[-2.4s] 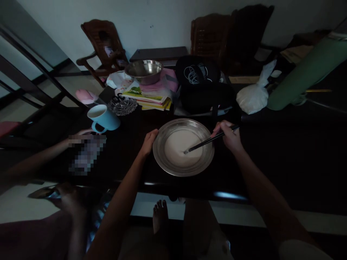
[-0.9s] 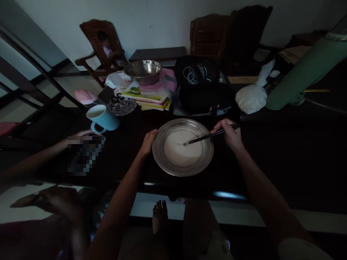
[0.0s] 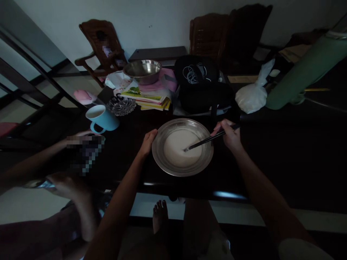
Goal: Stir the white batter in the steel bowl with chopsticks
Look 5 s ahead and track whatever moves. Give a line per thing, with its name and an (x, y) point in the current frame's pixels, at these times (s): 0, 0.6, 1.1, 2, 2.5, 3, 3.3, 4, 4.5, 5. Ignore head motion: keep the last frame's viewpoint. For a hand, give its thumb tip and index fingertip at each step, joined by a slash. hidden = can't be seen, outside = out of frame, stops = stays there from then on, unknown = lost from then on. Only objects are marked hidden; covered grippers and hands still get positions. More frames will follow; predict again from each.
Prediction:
pair of black chopsticks: (211, 138) (206, 135) (214, 133) (217, 136) (208, 140) (205, 136) (208, 140) (217, 135) (211, 139) (204, 140)

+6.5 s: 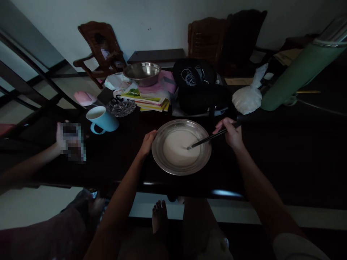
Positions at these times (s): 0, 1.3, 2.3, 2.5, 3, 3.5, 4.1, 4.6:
pair of black chopsticks: (214, 136) (207, 140) (204, 136) (214, 136) (207, 139) (204, 135) (214, 137) (205, 139)
right hand: (221, 120)/(213, 128) (215, 123)/(209, 131) (214, 124)/(208, 130) (221, 120)/(213, 128) (216, 122)/(209, 130) (214, 123)/(208, 130) (220, 120)/(213, 128) (215, 123)/(209, 130)

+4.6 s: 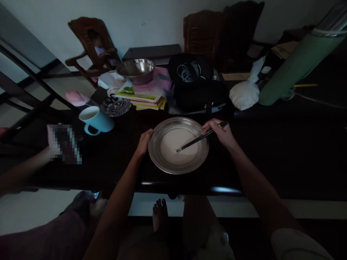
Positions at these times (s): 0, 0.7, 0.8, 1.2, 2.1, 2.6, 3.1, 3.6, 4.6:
pair of black chopsticks: (202, 137) (207, 136) (200, 136) (201, 135) (208, 131) (209, 135) (201, 136) (205, 131) (206, 135)

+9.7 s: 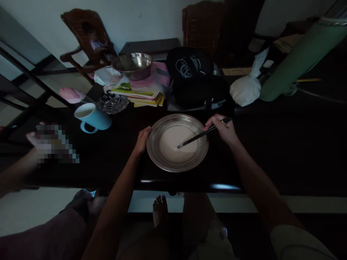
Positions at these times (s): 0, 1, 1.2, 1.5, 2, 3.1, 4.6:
pair of black chopsticks: (204, 134) (210, 130) (202, 132) (205, 133) (204, 129) stops

